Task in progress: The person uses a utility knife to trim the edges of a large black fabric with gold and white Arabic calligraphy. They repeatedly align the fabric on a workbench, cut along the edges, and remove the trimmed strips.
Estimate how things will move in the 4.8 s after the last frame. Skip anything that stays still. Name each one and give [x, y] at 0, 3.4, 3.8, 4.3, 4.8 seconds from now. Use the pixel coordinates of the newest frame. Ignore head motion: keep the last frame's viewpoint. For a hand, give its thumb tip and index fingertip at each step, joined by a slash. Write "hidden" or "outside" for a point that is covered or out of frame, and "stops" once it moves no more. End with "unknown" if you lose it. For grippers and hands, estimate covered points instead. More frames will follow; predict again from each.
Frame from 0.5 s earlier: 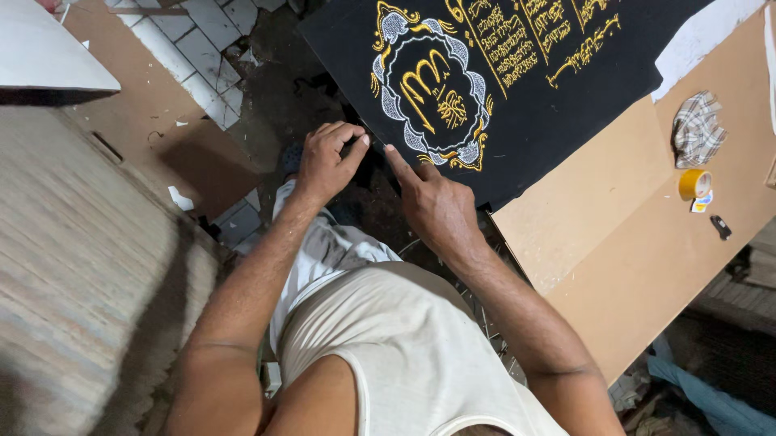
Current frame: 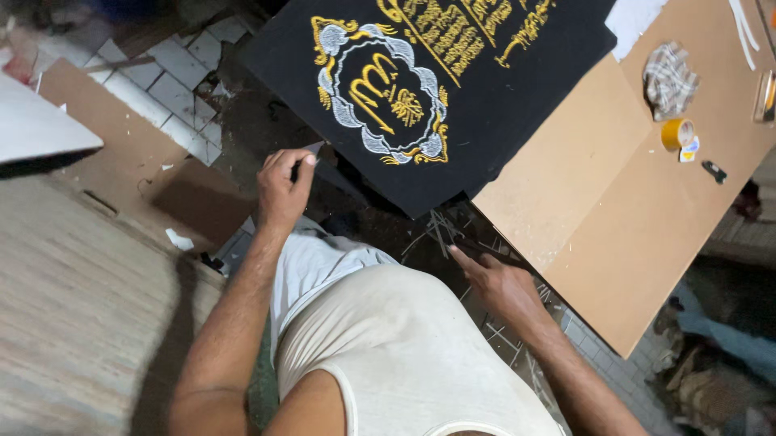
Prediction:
teal utility knife: [449, 246] [556, 86] outside outside outside
black panel with gold verse columns: [430, 55] hidden [431, 41] [453, 39] [453, 39]
right hand: [465, 272]/[450, 241] [540, 95]/[527, 85] outside outside outside

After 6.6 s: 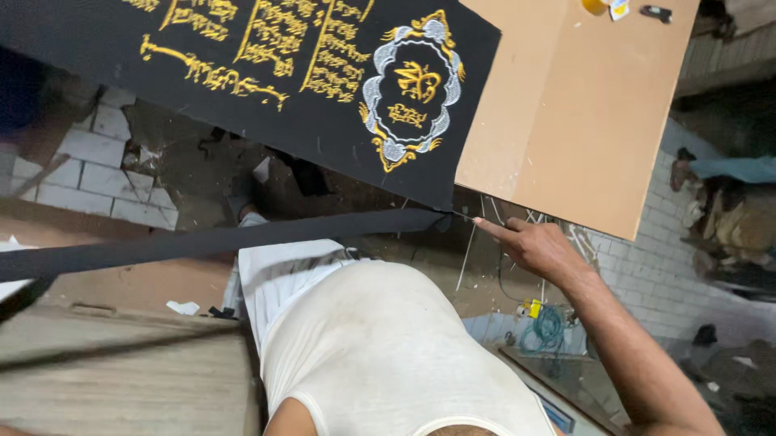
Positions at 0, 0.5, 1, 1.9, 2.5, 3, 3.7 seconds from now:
teal utility knife: [470, 219] [517, 249] [468, 209] [46, 92] [32, 100] [216, 167] [450, 234]
black panel with gold verse columns: [273, 42] [232, 33] [309, 22] outside outside outside outside
long black fabric strip: [155, 180] [211, 227] hidden hidden hidden hidden hidden
short black fabric strip: hidden hidden hidden [118, 147] [102, 148] [129, 156] hidden
right hand: [506, 245]/[476, 219] [521, 281]/[522, 252] [471, 242]/[476, 209] [109, 127]/[39, 84] [101, 130]/[35, 98] [267, 187]/[221, 164] [444, 251]/[461, 220]

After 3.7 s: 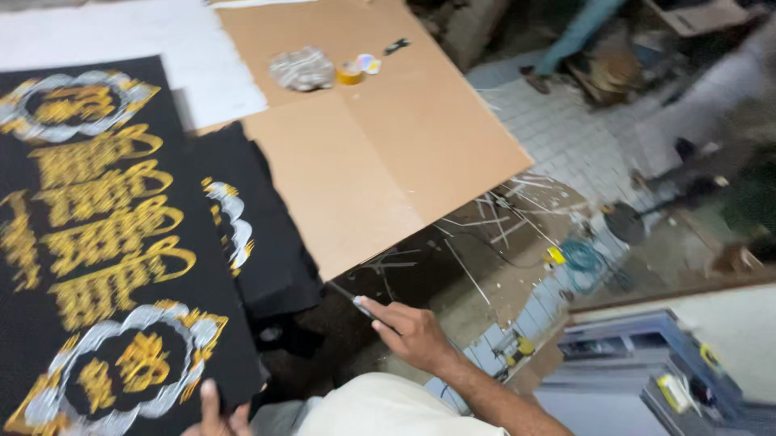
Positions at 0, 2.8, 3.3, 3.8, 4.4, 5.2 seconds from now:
teal utility knife: [367, 309] [320, 300] [334, 286] [357, 274] outside outside
black panel with gold verse columns: [103, 230] hidden [119, 63] stops
black panel with calligraphy grid: [242, 230] [212, 264] [150, 295] [124, 312] outside outside
right hand: [376, 323]/[363, 294] [321, 317]/[332, 306] [328, 298]/[339, 290] [347, 284]/[360, 275] outside outside

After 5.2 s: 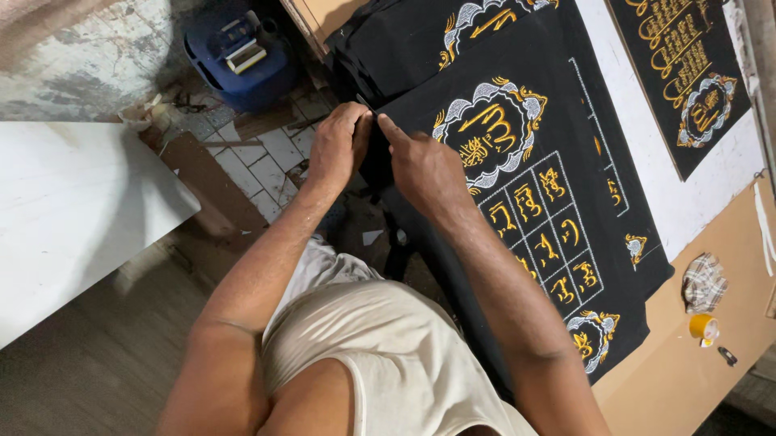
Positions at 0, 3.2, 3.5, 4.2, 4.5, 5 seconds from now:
teal utility knife: [378, 117] outside [602, 402] [447, 294] stops
black panel with calligraphy grid: [540, 236] hidden [599, 251] stops
right hand: [392, 149]/[383, 116] outside [592, 419]/[594, 389] [455, 323]/[457, 296] [452, 324]/[452, 297] [460, 331]/[454, 305]

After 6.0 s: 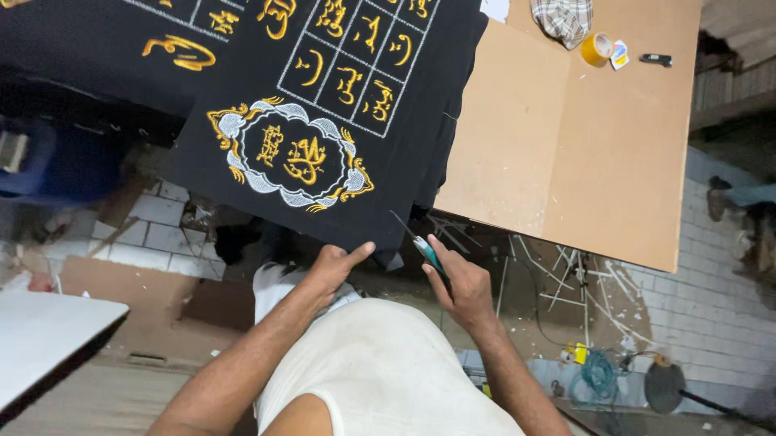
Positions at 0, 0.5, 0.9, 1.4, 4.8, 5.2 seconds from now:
teal utility knife: [426, 251] [342, 178] [363, 152] [144, 82] [556, 324] [537, 291]
black panel with calligraphy grid: [352, 61] [269, 118] [277, 110] [301, 101] hidden [318, 28]
left hand: [370, 248]/[369, 245] [1, 243]/[13, 226] outside [21, 107]/[36, 109] unknown
right hand: [426, 265]/[433, 234] [342, 192]/[350, 166] [357, 162]/[374, 146] [156, 104]/[147, 65] [539, 343]/[568, 323] [520, 301]/[555, 294]

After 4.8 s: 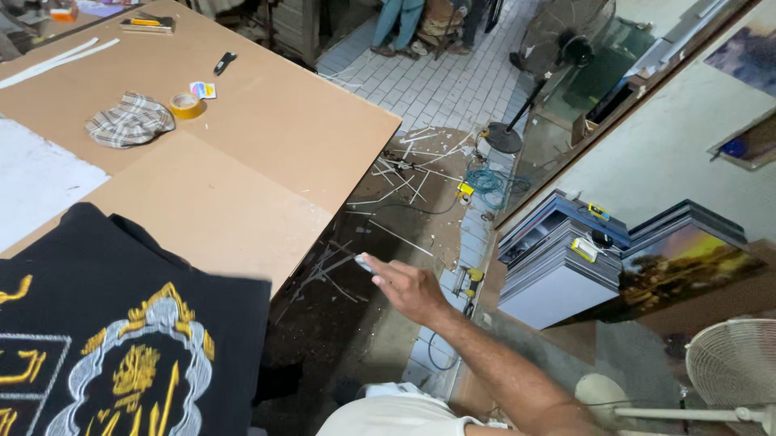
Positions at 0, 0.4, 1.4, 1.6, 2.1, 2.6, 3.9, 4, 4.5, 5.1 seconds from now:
teal utility knife: [364, 263] [330, 271] outside outside outside outside outside outside [260, 337] [197, 336]
right hand: [376, 280]/[364, 254] [332, 290]/[339, 255] outside outside outside [223, 428]/outside outside outside [278, 341]/[249, 328] [201, 348]/[195, 320]

